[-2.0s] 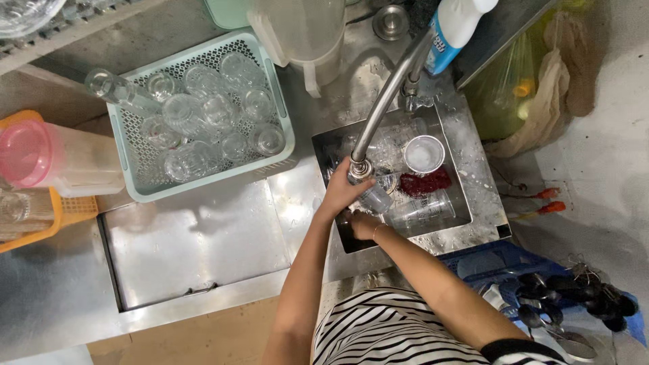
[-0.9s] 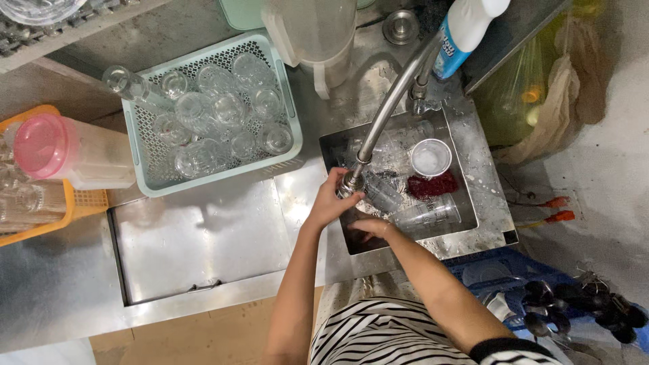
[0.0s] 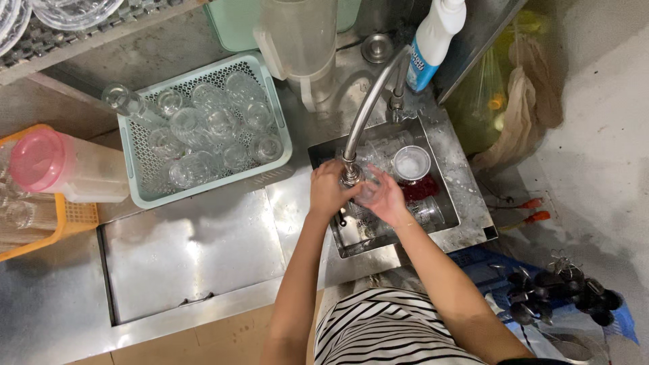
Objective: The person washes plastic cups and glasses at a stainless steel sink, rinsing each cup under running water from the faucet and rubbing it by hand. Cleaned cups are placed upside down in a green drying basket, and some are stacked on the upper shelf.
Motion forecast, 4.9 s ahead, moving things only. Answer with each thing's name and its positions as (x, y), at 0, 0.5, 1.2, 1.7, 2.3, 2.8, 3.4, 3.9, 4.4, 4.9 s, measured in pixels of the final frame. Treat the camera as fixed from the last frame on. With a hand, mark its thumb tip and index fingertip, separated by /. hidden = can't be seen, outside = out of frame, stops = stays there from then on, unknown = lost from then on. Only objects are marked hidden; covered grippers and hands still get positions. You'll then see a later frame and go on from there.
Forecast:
flexible chrome faucet nozzle: (351, 174) (359, 177) (354, 178) (356, 180) (350, 180) (339, 180) (320, 187) (329, 181) (344, 168) (351, 168)
clear plastic dome lid: (367, 189) (365, 197) (364, 185) (366, 186) (442, 167) (426, 166) outside outside hidden hidden
left hand: (364, 186)/(347, 167) (371, 190)/(350, 176) (367, 192)/(351, 176) (367, 193)/(350, 177) (366, 188)/(351, 168) (356, 187)/(343, 166) (339, 192)/(324, 170) (348, 187)/(334, 167) (360, 175)/(344, 155) (365, 179)/(351, 160)
right hand: (383, 169)/(366, 163) (367, 170)/(353, 177) (359, 200)/(369, 165) (366, 196)/(380, 166) (480, 161)/(435, 152) (405, 189)/(432, 134) outside outside (405, 169)/(400, 156) (412, 173)/(414, 170)

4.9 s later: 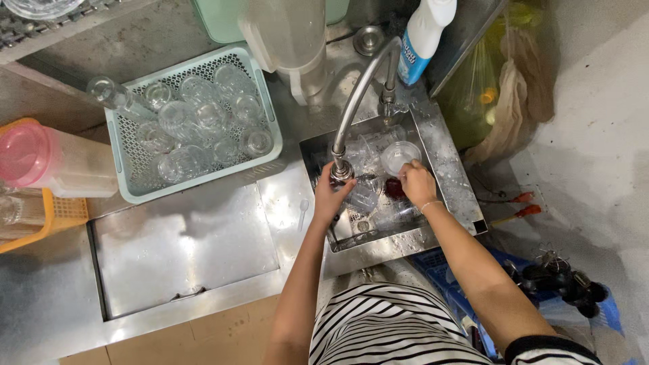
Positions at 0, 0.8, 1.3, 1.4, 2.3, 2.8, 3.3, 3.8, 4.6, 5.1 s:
flexible chrome faucet nozzle: (341, 170) (340, 180) (347, 176) (355, 172) (347, 177) (345, 172) (353, 169) (343, 168) stops
clear plastic cup: (401, 160) (367, 196) (354, 199) (354, 201) (354, 201) (363, 198) (353, 208) (348, 185) stops
left hand: (354, 182)/(340, 163) (352, 192)/(340, 180) (358, 187)/(342, 170) (360, 184)/(346, 170) (357, 189)/(339, 176) (356, 186)/(337, 170) (365, 180)/(343, 172) (347, 187)/(334, 168) (343, 182)/(345, 171) (343, 186)/(345, 177)
right hand: (400, 175)/(402, 172) (371, 200)/(373, 197) (353, 211)/(352, 206) (354, 211)/(353, 206) (359, 207)/(358, 202) (376, 181)/(368, 188) (356, 191)/(351, 194) (366, 204)/(360, 196) (399, 135)/(397, 105) (396, 141)/(396, 108)

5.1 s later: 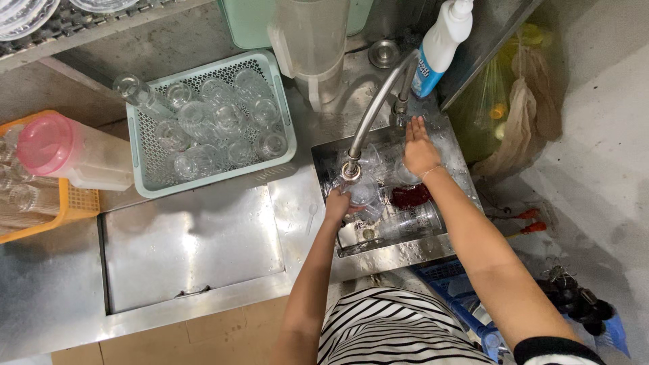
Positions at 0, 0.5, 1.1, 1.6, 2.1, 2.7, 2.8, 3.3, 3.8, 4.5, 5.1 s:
flexible chrome faucet nozzle: (351, 170) (351, 170) (351, 170) (351, 170) (351, 170) (351, 170) (351, 170) (351, 170) (351, 171) (362, 180) (353, 184)
clear plastic cup: (358, 193) (356, 193) (356, 190) (354, 189) (353, 189) (356, 194) (352, 194) (350, 189) (364, 192) (368, 209) (366, 200)
left hand: (352, 189)/(354, 181) (346, 192)/(350, 181) (345, 190)/(348, 181) (343, 186)/(345, 178) (342, 188)/(344, 180) (344, 185)/(346, 180) (343, 188)/(338, 175) (347, 186)/(334, 158) (362, 181)/(357, 171) (367, 185)/(361, 174) (364, 190)/(356, 184)
right hand: (406, 147)/(408, 115) (383, 180)/(384, 163) (412, 112)/(411, 112) (411, 114)/(413, 113) (414, 116)/(412, 114) (367, 180)/(360, 171) (365, 181)/(356, 176) (357, 183)/(350, 177) (352, 201)/(364, 172) (368, 188)/(372, 171) (377, 179)/(364, 179)

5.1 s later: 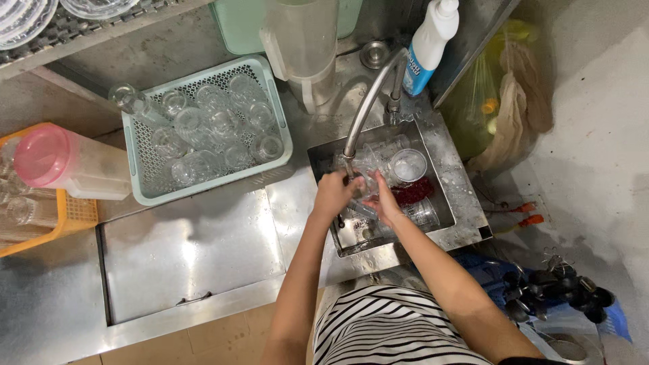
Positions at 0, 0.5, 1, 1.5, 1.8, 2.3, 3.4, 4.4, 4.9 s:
flexible chrome faucet nozzle: (352, 176) (351, 168) (351, 176) (352, 167) (351, 168) (347, 173) (345, 171) (317, 197) (322, 190)
clear plastic cup: (365, 189) (362, 194) (365, 192) (360, 196) (361, 193) (371, 185) (398, 158) outside outside
left hand: (363, 177)/(355, 172) (361, 174)/(352, 167) (363, 178)/(357, 171) (361, 173)/(355, 167) (360, 175)/(354, 170) (358, 174)/(354, 169) (354, 179)/(327, 161) (301, 209)/(291, 193) (328, 202)/(309, 176)
right hand: (375, 166)/(363, 169) (373, 169)/(354, 175) (378, 170)/(358, 175) (374, 171)/(358, 177) (372, 169)/(358, 174) (390, 175)/(364, 181) (400, 187)/(384, 164) outside outside

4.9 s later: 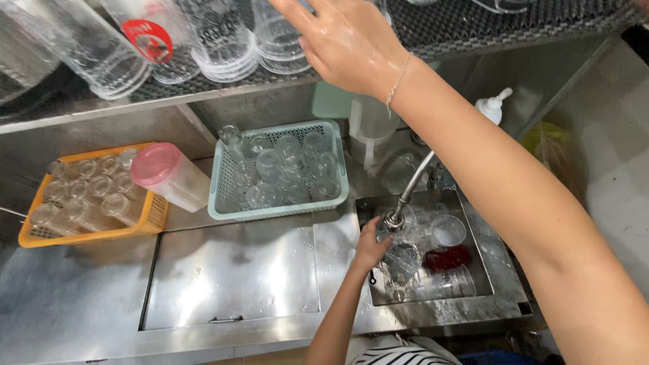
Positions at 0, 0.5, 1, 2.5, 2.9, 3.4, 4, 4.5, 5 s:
flexible chrome faucet nozzle: (392, 221) (393, 217) (394, 218) (405, 210) (406, 213) (403, 215) (404, 210) (406, 219) (405, 212)
clear plastic cup: (447, 231) (447, 231) (447, 231) (449, 229) (457, 223) (414, 250) (407, 245) stops
left hand: (396, 232)/(381, 209) (401, 227)/(385, 202) (403, 226)/(388, 206) (417, 221)/(398, 205) (417, 223)/(399, 209) (416, 224)/(400, 211) (414, 222)/(400, 211) (415, 230)/(400, 218) (414, 225)/(399, 208)
right hand: (306, 38)/outside outside unknown

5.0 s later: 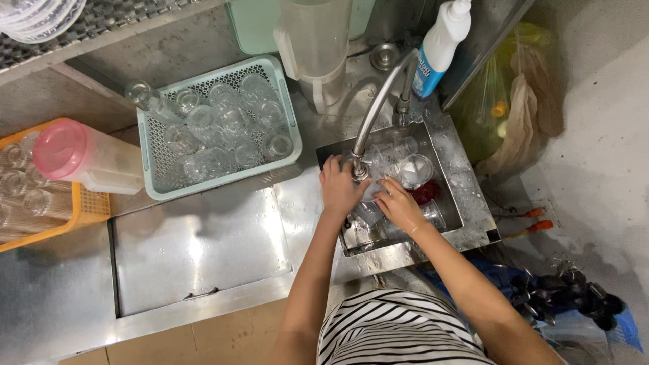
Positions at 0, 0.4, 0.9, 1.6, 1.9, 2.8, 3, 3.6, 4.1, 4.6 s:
clear plastic cup: (372, 190) (370, 203) (373, 208) (375, 194) (372, 195) (366, 198) (366, 192) (370, 180) (371, 196) (369, 197)
right hand: (378, 200)/(378, 196) (380, 189)/(380, 188) (386, 183)/(384, 189) (378, 202)/(380, 194) stops

